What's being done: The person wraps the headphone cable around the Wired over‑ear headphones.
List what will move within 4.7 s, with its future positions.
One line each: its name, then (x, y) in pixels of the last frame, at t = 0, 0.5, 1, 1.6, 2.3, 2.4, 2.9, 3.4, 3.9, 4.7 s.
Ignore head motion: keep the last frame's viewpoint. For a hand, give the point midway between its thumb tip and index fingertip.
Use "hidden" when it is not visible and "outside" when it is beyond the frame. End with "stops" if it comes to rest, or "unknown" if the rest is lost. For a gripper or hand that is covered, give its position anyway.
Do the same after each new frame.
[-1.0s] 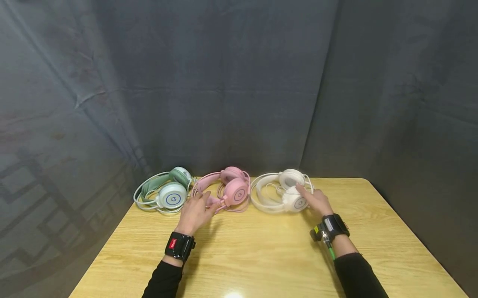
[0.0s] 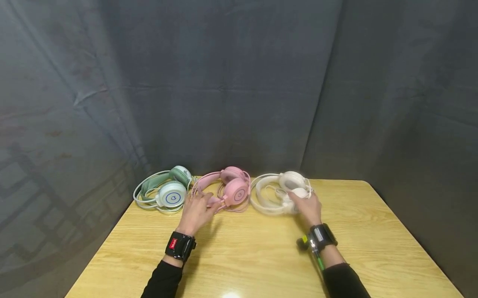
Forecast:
white over-ear headphones: (284, 193) (287, 188) (280, 188) (266, 190) (259, 189) (255, 186) (246, 180) (246, 179) (234, 175) (234, 176)
white headphone cable: (275, 196) (281, 197) (277, 200) (270, 203) (279, 214) (280, 213) (281, 215) (284, 217) (294, 225) (296, 225)
left hand: (219, 200) (239, 198) (254, 187) (235, 195) (226, 193) (223, 193) (215, 192) (215, 190) (208, 191) (205, 183)
right hand: (301, 193) (308, 190) (303, 187) (290, 190) (296, 186) (298, 187) (303, 196) (264, 204) (271, 205) (286, 192)

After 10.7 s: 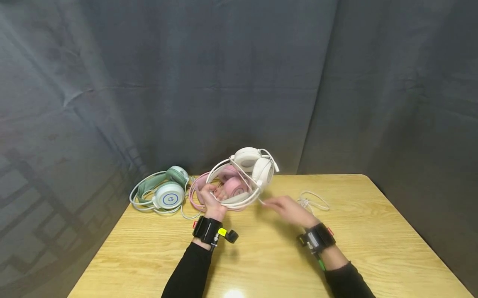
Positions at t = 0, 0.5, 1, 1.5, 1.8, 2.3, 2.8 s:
white headphone cable: (303, 203) (303, 203) (303, 196) (301, 197) (267, 196) (293, 205) (298, 203)
left hand: (215, 191) (215, 192) (224, 183) (218, 189) (216, 187) (221, 184) (221, 184)
right hand: (266, 208) (266, 207) (270, 197) (267, 205) (271, 202) (275, 185) (282, 168)

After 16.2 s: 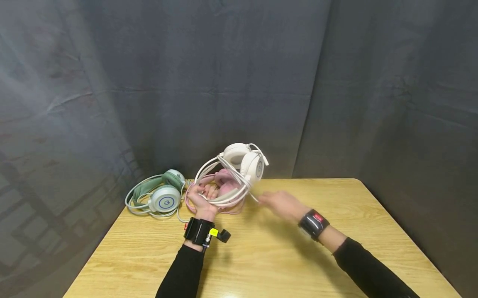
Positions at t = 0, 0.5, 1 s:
right hand: (262, 208) (261, 207) (268, 196)

